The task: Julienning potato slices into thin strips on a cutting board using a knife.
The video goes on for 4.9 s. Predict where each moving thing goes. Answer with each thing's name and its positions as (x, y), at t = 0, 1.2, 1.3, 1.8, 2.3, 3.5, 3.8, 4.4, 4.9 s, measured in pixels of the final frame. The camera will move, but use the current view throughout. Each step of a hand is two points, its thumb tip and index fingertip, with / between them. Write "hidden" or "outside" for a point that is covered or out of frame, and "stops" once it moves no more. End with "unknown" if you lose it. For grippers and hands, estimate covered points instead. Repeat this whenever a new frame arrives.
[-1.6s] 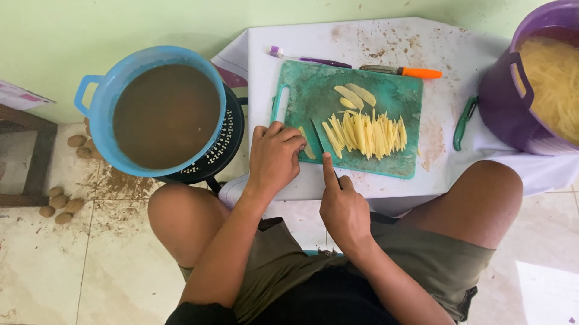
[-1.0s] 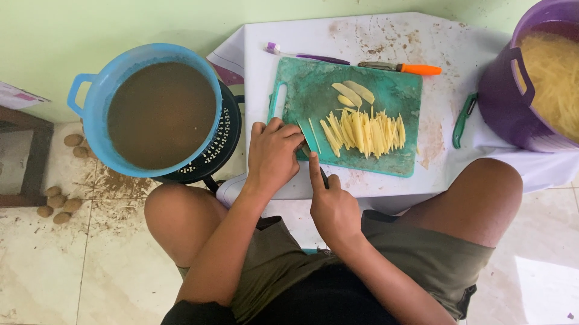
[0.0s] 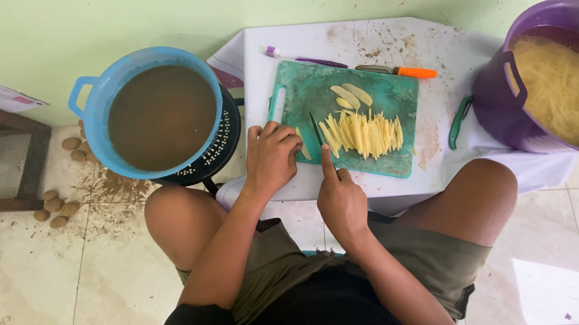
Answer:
black-handled kitchen knife: (324, 148) (310, 151) (319, 150) (311, 156) (317, 154) (321, 155) (315, 156) (308, 154) (318, 158)
right hand: (334, 181)/(326, 146) (320, 183)/(310, 148) (329, 183)/(320, 147) (323, 190)/(312, 156) (328, 189)/(318, 153) (332, 185)/(322, 153) (327, 187)/(315, 154) (322, 186)/(308, 153) (334, 186)/(319, 156)

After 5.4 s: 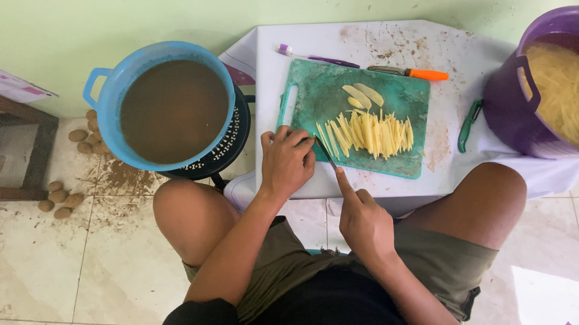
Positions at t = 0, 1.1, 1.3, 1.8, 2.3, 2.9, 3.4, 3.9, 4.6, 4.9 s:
black-handled kitchen knife: (337, 168) (357, 169) (335, 173) (381, 156) (411, 151) (397, 155) (368, 168) (341, 181) (379, 161) (386, 161)
small potato piece: (356, 103) (356, 103) (356, 103) (356, 103) (356, 106) (347, 99) (350, 92) (305, 109) (313, 119) (310, 118)
left hand: (308, 145)/(315, 141) (325, 163)/(340, 123) (307, 152)/(317, 116) (319, 117)/(327, 110) (347, 106)/(352, 103) (346, 108)/(339, 98) (342, 101)/(339, 99) (295, 121)/(298, 114) (306, 126)/(308, 123) (301, 125)/(303, 122)
right hand: (353, 198)/(339, 167) (362, 186)/(362, 164) (345, 190)/(344, 165) (385, 180)/(396, 156) (412, 175)/(421, 154) (401, 177)/(406, 158) (376, 196)/(374, 173) (346, 207)/(343, 184) (389, 181)/(382, 163) (400, 181)/(390, 166)

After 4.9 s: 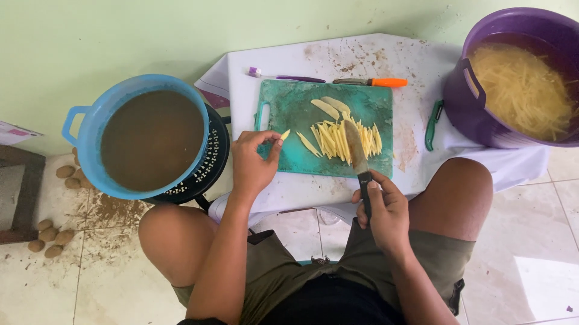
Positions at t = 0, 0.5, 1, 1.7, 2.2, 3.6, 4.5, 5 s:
black-handled kitchen knife: (361, 167) (376, 167) (324, 175) (334, 174) (314, 183) (307, 180) (309, 183) (312, 186)
small potato piece: (285, 135) (270, 133) (272, 136) (291, 155) (289, 157) (291, 160) stops
left hand: (278, 142)/(280, 139) (265, 141)/(266, 137) (267, 143)/(267, 137) (286, 151)/(290, 148) (289, 160)/(293, 161) (288, 163)/(290, 162) stops
right hand: (376, 185)/(366, 172) (391, 184)/(380, 168) (333, 193)/(324, 178) (346, 194)/(342, 177) (325, 198)/(317, 179) (319, 199)/(306, 179) (321, 202)/(309, 181) (327, 206)/(315, 184)

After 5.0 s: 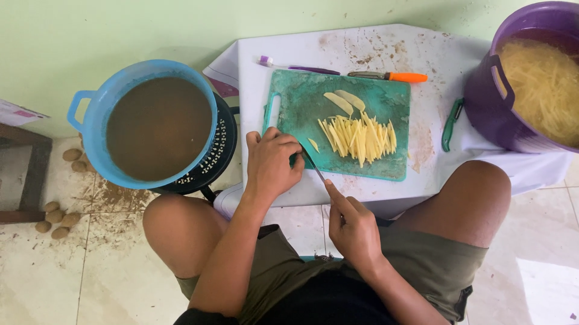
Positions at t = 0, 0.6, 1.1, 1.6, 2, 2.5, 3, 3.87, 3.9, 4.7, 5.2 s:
black-handled kitchen knife: (324, 180) (320, 169) (321, 170) (326, 176) (339, 179) (338, 181) (343, 174) (345, 172) stops
small potato piece: (303, 153) (306, 154) (308, 153) (308, 152) (319, 145) (319, 145) (319, 145) (319, 145) (319, 145) hidden hidden
left hand: (298, 155)/(300, 153) (300, 156)/(303, 156) (305, 156)/(306, 154) (305, 154)/(307, 153) (292, 147)/(297, 148) (296, 150)/(300, 148) (297, 151)/(302, 149) (295, 149)/(299, 148) (295, 148)/(299, 148) (294, 147)/(299, 146) (295, 141)/(300, 138)
right hand: (338, 202)/(327, 178) (332, 190)/(323, 168) (334, 194)/(324, 171) (339, 197)/(331, 175) (352, 201)/(341, 181) (352, 201)/(339, 181) (358, 195)/(346, 176) (361, 193)/(349, 172) stops

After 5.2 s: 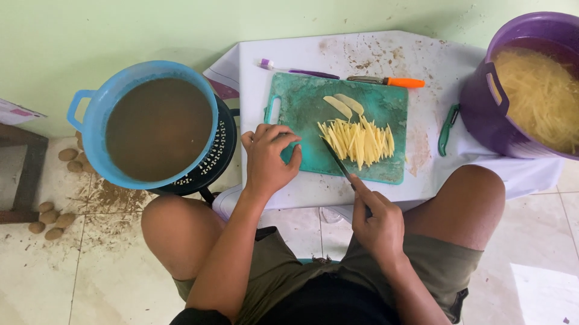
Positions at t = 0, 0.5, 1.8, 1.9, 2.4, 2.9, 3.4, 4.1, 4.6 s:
black-handled kitchen knife: (348, 174) (380, 170) (326, 177) (325, 175) (323, 173) (318, 167) (322, 173) (322, 170) (317, 166)
long flat potato slice: (338, 106) (345, 107) (308, 152) stops
left hand: (296, 144)/(301, 142) (335, 101)/(340, 96) (304, 157)/(300, 152) (302, 158)/(301, 152) (302, 155)/(306, 154) (303, 156)/(305, 157) (302, 156)/(307, 155) (302, 154)/(306, 156) (298, 154)/(304, 158)
right hand: (365, 196)/(353, 174) (390, 191)/(387, 170) (338, 198)/(330, 172) (336, 197)/(329, 171) (335, 200)/(324, 172) (329, 195)/(320, 165) (334, 202)/(323, 174) (333, 197)/(323, 170) (328, 194)/(318, 165)

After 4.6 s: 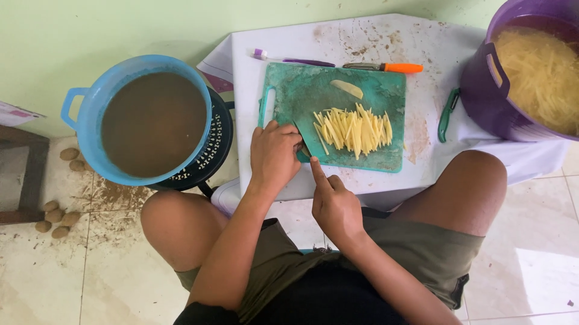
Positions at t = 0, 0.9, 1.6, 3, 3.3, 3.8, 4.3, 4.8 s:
black-handled kitchen knife: (312, 158) (313, 157) (311, 161) (311, 161) (327, 172) (319, 170) (370, 151) (391, 146)
left hand: (292, 146)/(299, 150) (292, 149)/(296, 155) (292, 148)/(298, 152) (294, 146)/(297, 144) (294, 144)/(298, 144) (278, 133)/(283, 129) (320, 102)/(324, 99) (348, 89)/(354, 89)
right hand: (324, 186)/(313, 157) (326, 184)/(313, 156) (323, 189)/(312, 162) (324, 188)/(312, 159) (342, 200)/(331, 172) (334, 196)/(320, 172) (377, 174)/(378, 150) (394, 172)/(398, 147)

